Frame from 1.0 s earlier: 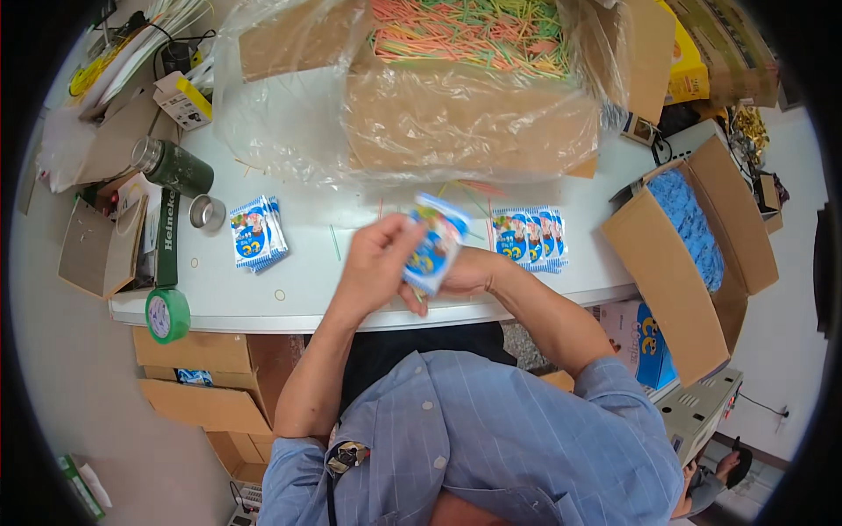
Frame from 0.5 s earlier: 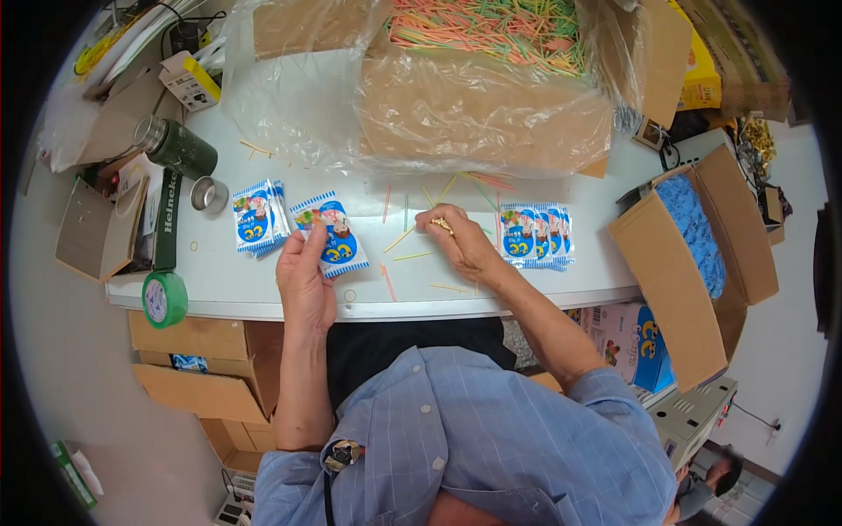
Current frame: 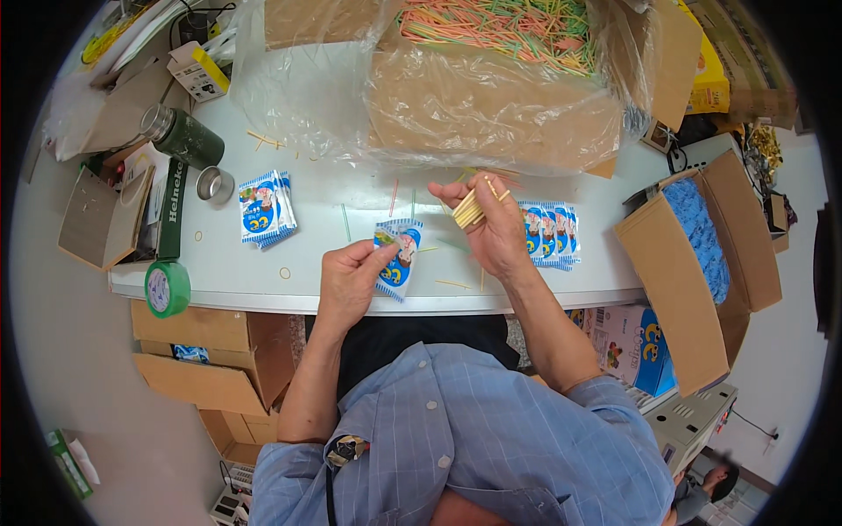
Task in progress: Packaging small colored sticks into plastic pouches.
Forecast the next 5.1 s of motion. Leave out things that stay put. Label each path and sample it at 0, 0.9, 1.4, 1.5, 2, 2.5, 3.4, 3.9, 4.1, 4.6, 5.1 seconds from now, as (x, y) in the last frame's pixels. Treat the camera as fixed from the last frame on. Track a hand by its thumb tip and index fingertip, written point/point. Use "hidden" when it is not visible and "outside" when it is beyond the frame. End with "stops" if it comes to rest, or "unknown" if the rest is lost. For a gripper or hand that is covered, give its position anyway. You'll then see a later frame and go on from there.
blue and white printed pouch: (397, 258) (420, 269) (420, 267) (419, 264) (414, 258) (419, 263) (531, 235) (543, 234) stops
bunch of mostly yellow sticks: (475, 206) (442, 223) (442, 221) (438, 221) (423, 226) (426, 231) hidden hidden hidden hidden hidden
blue and white printed pouch: (259, 208) (259, 208) (259, 208) (259, 208) (259, 208) (259, 208) (259, 208) (256, 207) (254, 204) (202, 201) (215, 200)
left hand: (393, 249)/(399, 247) (414, 265)/(420, 259) (415, 261)/(420, 255) (416, 260)/(420, 251) (412, 254)/(415, 244) (416, 260)/(420, 250) (250, 206)/(226, 212) (245, 211)/(238, 220) (241, 210)/(238, 221) (195, 223)/(204, 226) (213, 214)/(223, 212)
right hand: (483, 180)/(466, 186) (452, 199)/(435, 202) (444, 202)/(430, 207) (437, 206)/(421, 214) (467, 181)/(422, 178) (434, 203)/(403, 200) (529, 216)/(529, 205) (575, 184)/(585, 172) (516, 59)/(517, 53) (419, 29)/(422, 24) (450, 5)/(466, 6)

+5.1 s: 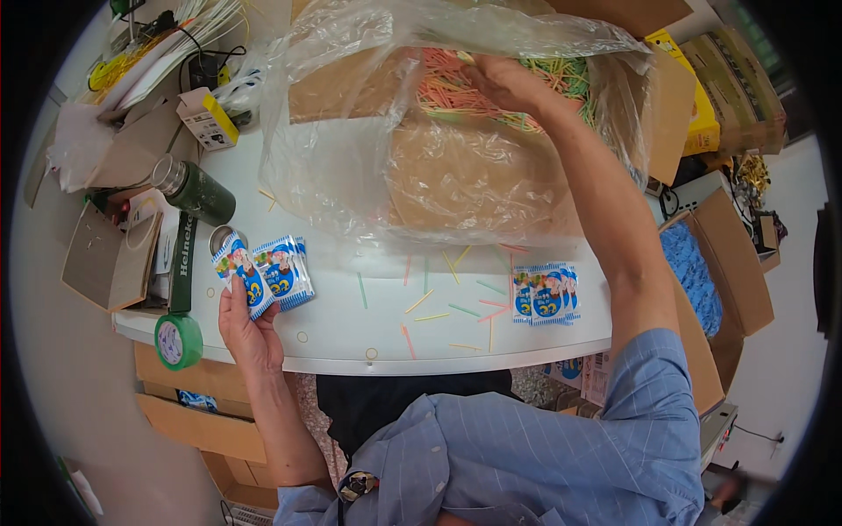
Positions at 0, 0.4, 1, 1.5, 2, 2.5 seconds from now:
blue and white printed pouch: (243, 276) (261, 300) (435, 281) (365, 301) (411, 320) (439, 336)
bunch of pink, green and yellow sticks: (467, 59) (500, 91) (448, 295) (464, 271) (486, 269) (482, 280)
left hand: (232, 279)/(241, 275) (238, 294)/(243, 271) (415, 273)/(417, 271) (349, 283)/(346, 271) (403, 308)/(406, 305) (427, 327)/(432, 323)
right hand: (461, 70)/(475, 69) (494, 113)/(506, 136) (440, 306)/(437, 321) (455, 276)/(453, 272) (494, 250)/(483, 249) (499, 260)/(482, 259)

